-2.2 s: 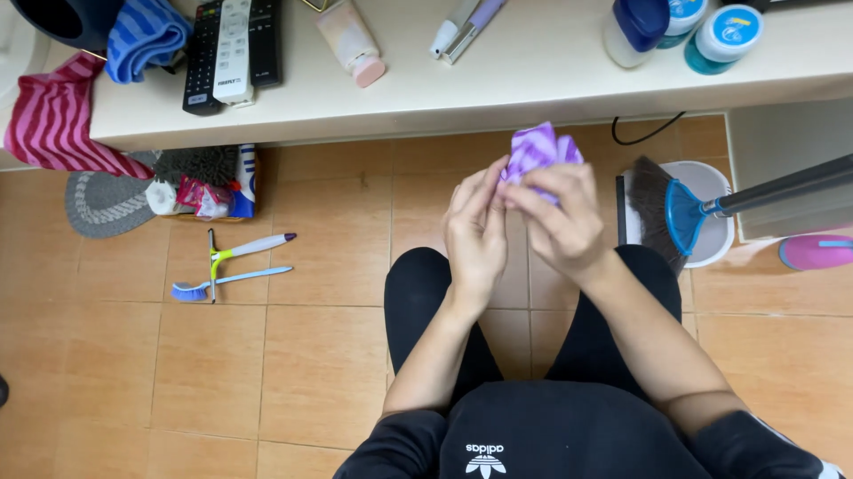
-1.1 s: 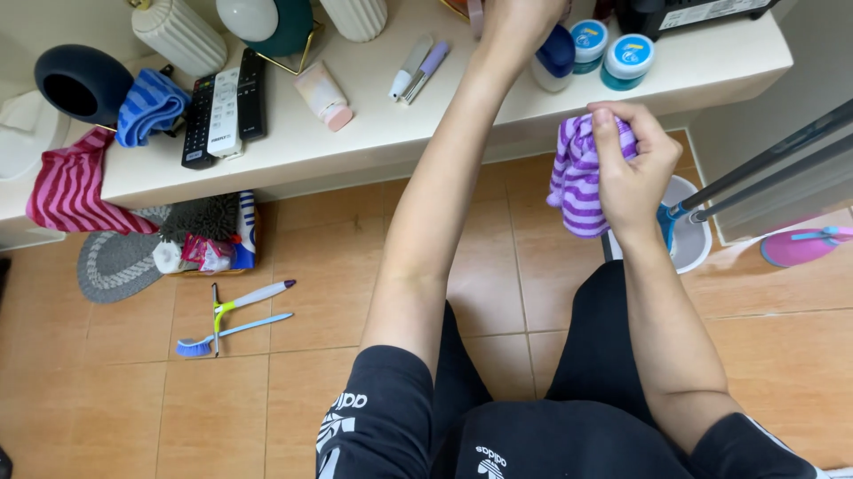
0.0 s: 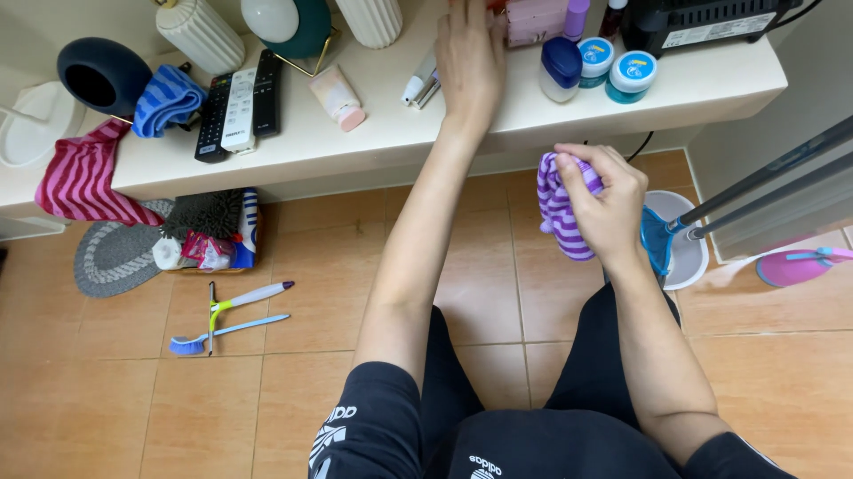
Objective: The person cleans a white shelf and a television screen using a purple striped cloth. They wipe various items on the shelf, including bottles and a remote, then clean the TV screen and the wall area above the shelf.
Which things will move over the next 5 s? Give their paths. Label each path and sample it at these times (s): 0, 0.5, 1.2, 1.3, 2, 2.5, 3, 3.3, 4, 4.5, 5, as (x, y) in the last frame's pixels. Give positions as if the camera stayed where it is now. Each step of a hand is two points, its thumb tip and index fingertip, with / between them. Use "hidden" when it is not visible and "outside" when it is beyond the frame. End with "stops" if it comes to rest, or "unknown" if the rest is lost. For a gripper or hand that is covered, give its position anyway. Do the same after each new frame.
purple striped cloth: (565, 202) (558, 207) (572, 201) (577, 194) (464, 208) (485, 209) (509, 317) (515, 327) (575, 197) (584, 191) (516, 177)
pink bottle: (536, 20) (524, 27) (465, 58) (442, 93) (462, 301) (484, 283) (465, 257) (480, 241) hidden hidden (522, 36)
lavender and silver cosmetic pens: (428, 90) (428, 90) (428, 90) (428, 90) (428, 90) (428, 90) (428, 90) (428, 90) (428, 90) (428, 90) (440, 75)
left hand: (496, 21)/outside (507, 51)/(496, 0) (477, 47)/(448, 13) (458, 77)/(428, 41) (450, 224)/(480, 184) (461, 215)/(481, 191) (439, 222)/(463, 184) (530, 236)/(472, 204) (552, 16)/(552, 18) (559, 28)/(549, 20) (445, 96)/(440, 71)
right hand: (566, 152)/(566, 144) (554, 162)/(556, 151) (582, 156)/(582, 144) (606, 158)/(608, 145) (464, 266)/(440, 228) (495, 237)/(484, 207) (504, 249)/(483, 222) (542, 217)/(493, 215) (625, 162)/(579, 172) (626, 160)/(587, 159) (519, 172)/(522, 172)

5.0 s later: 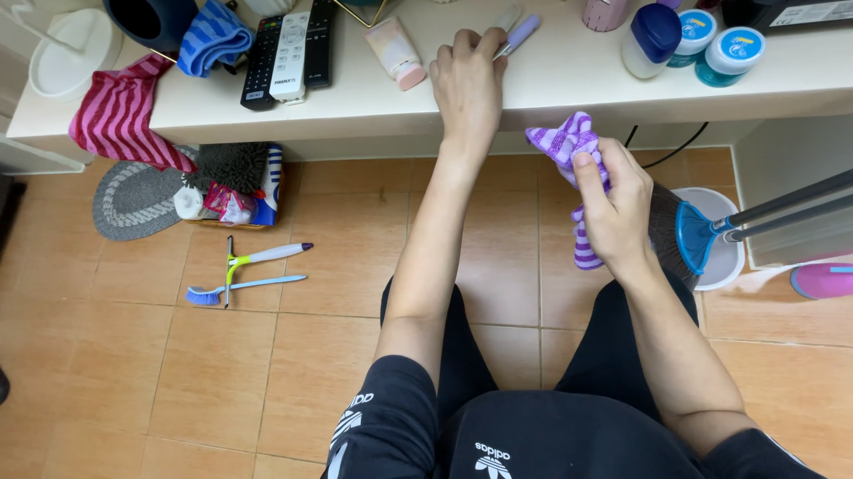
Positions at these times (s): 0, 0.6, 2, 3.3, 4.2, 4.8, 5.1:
purple striped cloth: (576, 160) (570, 30) (583, 93) (550, 135) (487, 95) (445, 68) (425, 56)
lavender and silver cosmetic pens: (514, 39) (515, 59) (614, 25) (625, 42) stops
slim white cosmetic tube: (507, 20) (509, 25) hidden (613, 26) stops
pale pink cream tube: (396, 53) (396, 53) (396, 53) (492, 38) (581, 47) stops
right hand: (581, 155)/(581, 155) (540, 66)/(539, 37) (606, 30)/(620, 26) (555, 94)/(567, 91) unknown

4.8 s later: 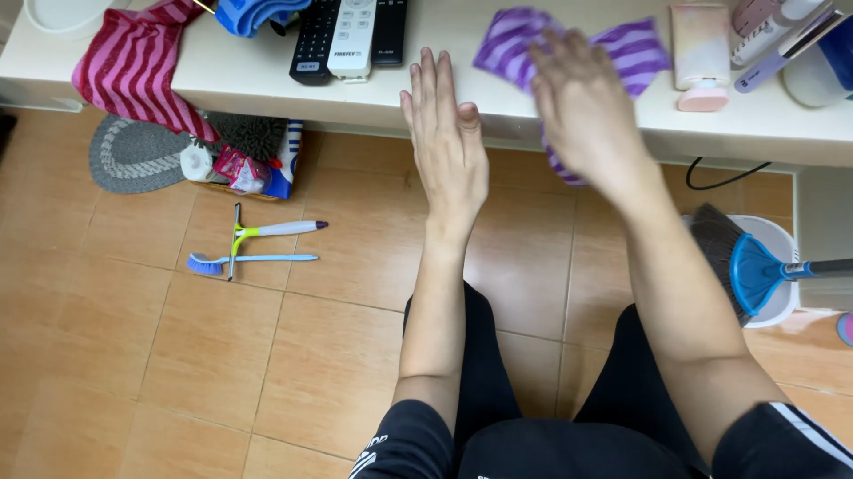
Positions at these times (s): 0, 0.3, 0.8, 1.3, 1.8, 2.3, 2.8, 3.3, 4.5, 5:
purple striped cloth: (560, 60) (535, 39) (524, 11) outside (452, 21) (460, 25) (475, 41) (437, 21) (476, 18) (366, 34)
left hand: (469, 105)/(442, 52) (473, 94)/(439, 33) (475, 53)/(432, 4) outside (366, 24)/outside (403, 40)/(396, 15) (392, 32)/outside (368, 16)/outside (421, 31)/outside (360, 20)/(362, 4)
right hand: (530, 69)/(527, 41) (481, 58)/(489, 20) (468, 48)/outside outside (400, 39)/(426, 0) (418, 45)/(433, 15) (440, 69)/(438, 35) (380, 23)/outside (443, 40)/(446, 8) (386, 63)/(382, 39)

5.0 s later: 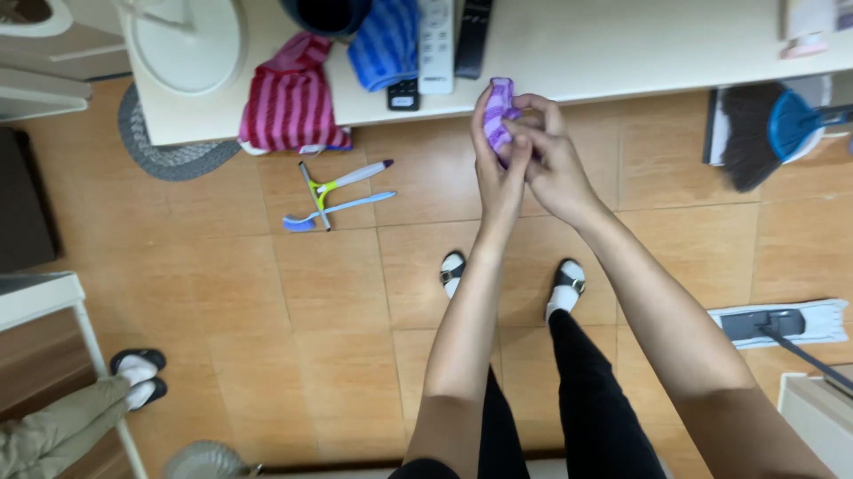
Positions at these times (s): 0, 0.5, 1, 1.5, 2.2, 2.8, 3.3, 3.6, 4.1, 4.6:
purple striped cloth: (500, 120) (455, 146) (460, 141) (424, 156) (427, 171) (400, 172) (324, 131) (322, 116) (278, 123) (321, 134)
slim black remote: (473, 36) (476, 36) (526, 50) (537, 56) stops
white remote: (437, 44) (437, 44) (437, 44) (443, 58) (492, 58) stops
black remote with many buttons: (404, 90) (404, 90) (404, 90) (404, 90) (424, 113) (436, 103) stops
red and pink striped cloth: (291, 101) (291, 101) (291, 101) (291, 101) (291, 101) (291, 101) (230, 139) (244, 125) (216, 162) (233, 167)
left hand: (512, 129)/(487, 90) (432, 116)/(439, 113) (442, 105)/(446, 103) (393, 123)/(398, 118) (409, 121)/(418, 113) (376, 143)/(384, 126) (292, 148)/(275, 123) (300, 144)/(269, 114) (239, 177)/(232, 167) (249, 176)/(246, 164)
right hand: (519, 135)/(508, 112) (466, 49)/(505, 7) (513, 71)/(541, 25) (436, 95)/(473, 49) (427, 120)/(445, 78) (425, 137)/(428, 106) (336, 154)/(325, 121) (326, 162)/(306, 124) (280, 167)/(262, 134) (290, 77)/(307, 77)

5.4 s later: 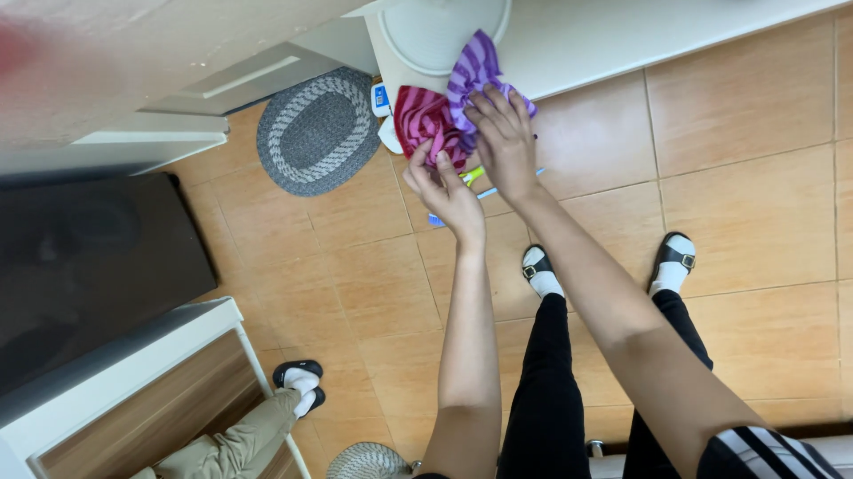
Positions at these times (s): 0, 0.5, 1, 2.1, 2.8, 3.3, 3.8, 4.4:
purple striped cloth: (480, 87) (665, 58) (554, 92) outside hidden hidden hidden hidden
red and pink striped cloth: (426, 122) (543, 64) (578, 76) stops
white cat-ear stand mirror: (443, 27) (443, 27) (440, 41) (673, 298) hidden outside outside outside
left hand: (442, 153)/(430, 141) (576, 60)/(545, 30) (452, 10)/(448, 7) (667, 371)/(668, 351) unknown
right hand: (482, 132)/(471, 108) (679, 72)/(687, 45) (563, 120)/(569, 91) outside unknown

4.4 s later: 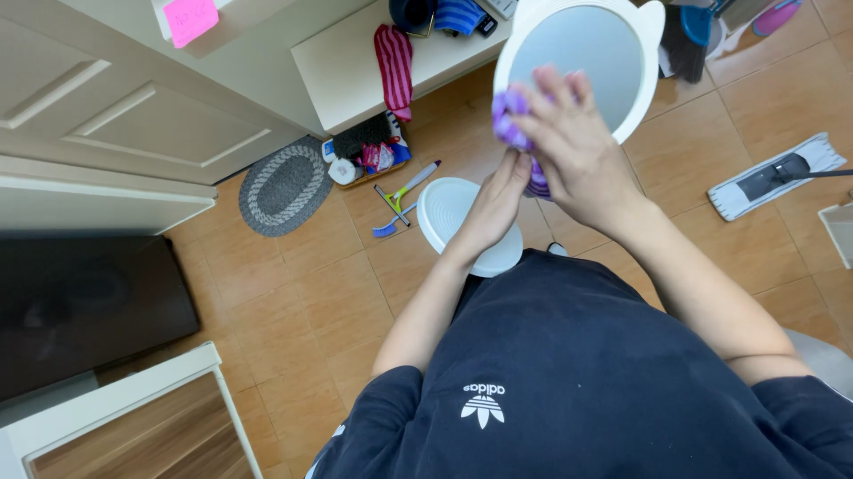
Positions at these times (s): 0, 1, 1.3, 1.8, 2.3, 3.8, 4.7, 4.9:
purple striped cloth: (520, 126) (574, 77) (616, 105) (582, 127) (563, 72) hidden (614, 156) (653, 133)
white cat-ear stand mirror: (546, 120) (538, 87) (515, 109) (508, 113) (556, 135) (591, 126) (543, 100) (537, 88)
left hand: (529, 156)/(537, 141) (538, 119)/(544, 106) (538, 122)/(542, 101) (505, 103)/(525, 92) (544, 118)/(567, 120) (575, 87)/(604, 96) (538, 76)/(562, 73) (545, 90)/(562, 81)
right hand: (542, 133)/(528, 99) (570, 94)/(552, 73) (634, 76)/(621, 59) (598, 123)/(572, 93) (555, 53)/(552, 63) (565, 160)/(565, 147) (611, 186)/(606, 167) (644, 114)/(641, 119)

